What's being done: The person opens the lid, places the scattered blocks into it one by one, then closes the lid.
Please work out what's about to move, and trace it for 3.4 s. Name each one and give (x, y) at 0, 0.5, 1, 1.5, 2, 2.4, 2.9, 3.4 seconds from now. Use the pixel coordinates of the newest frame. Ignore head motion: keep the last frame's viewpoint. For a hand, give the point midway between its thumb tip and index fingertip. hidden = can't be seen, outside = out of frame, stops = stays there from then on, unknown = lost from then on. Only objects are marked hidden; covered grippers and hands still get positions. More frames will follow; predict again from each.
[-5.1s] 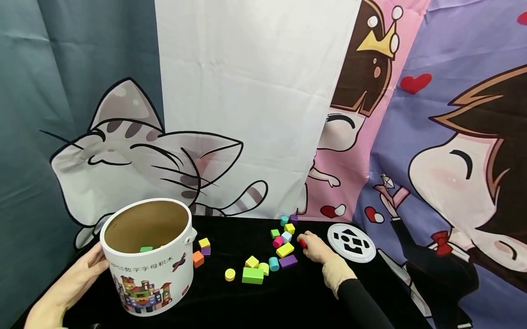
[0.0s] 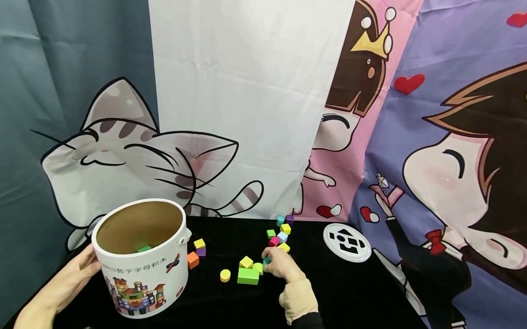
teal cylinder block: (267, 261) (269, 257) (257, 245) (225, 243) (154, 219) (119, 224) hidden hidden
right hand: (263, 266) (266, 259) (252, 248) (218, 247) (148, 225) (111, 230) (121, 245) (126, 251)

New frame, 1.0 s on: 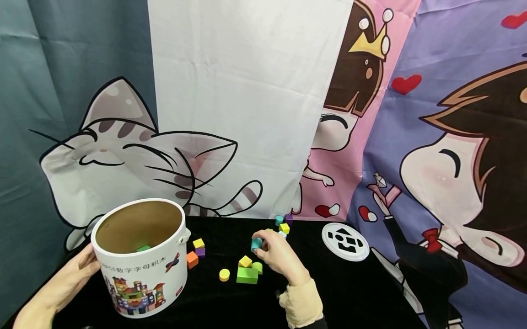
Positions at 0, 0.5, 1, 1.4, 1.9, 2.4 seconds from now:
teal cylinder block: (256, 244) (225, 242) (154, 218) (119, 223) hidden hidden
right hand: (252, 247) (217, 246) (148, 224) (111, 230) (121, 244) (126, 250)

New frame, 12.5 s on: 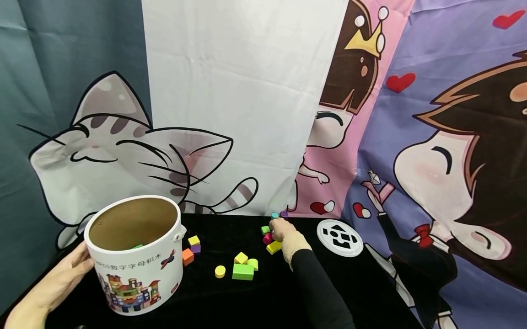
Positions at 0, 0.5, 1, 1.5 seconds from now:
light blue cube block: (272, 228) (272, 227) (262, 215) (217, 202)
right hand: (272, 236) (273, 235) (261, 215) (212, 201)

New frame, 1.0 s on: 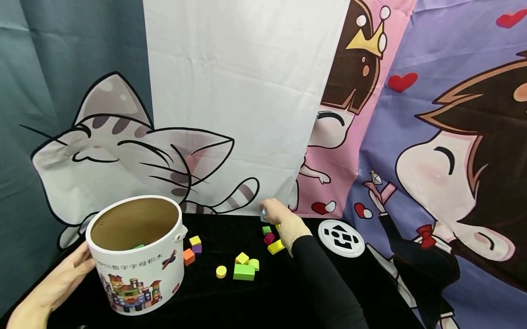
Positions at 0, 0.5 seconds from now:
light blue cube block: (263, 216) (218, 202)
right hand: (262, 216) (214, 201)

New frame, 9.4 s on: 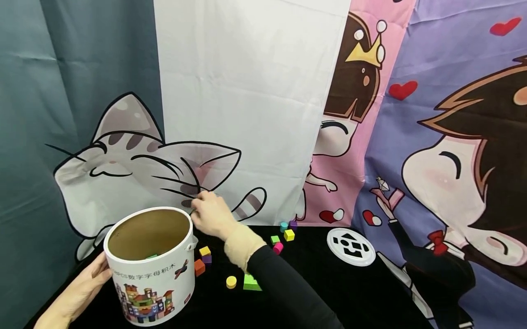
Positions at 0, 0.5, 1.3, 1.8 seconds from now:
right hand: (194, 215) (259, 231) (271, 251) (273, 254)

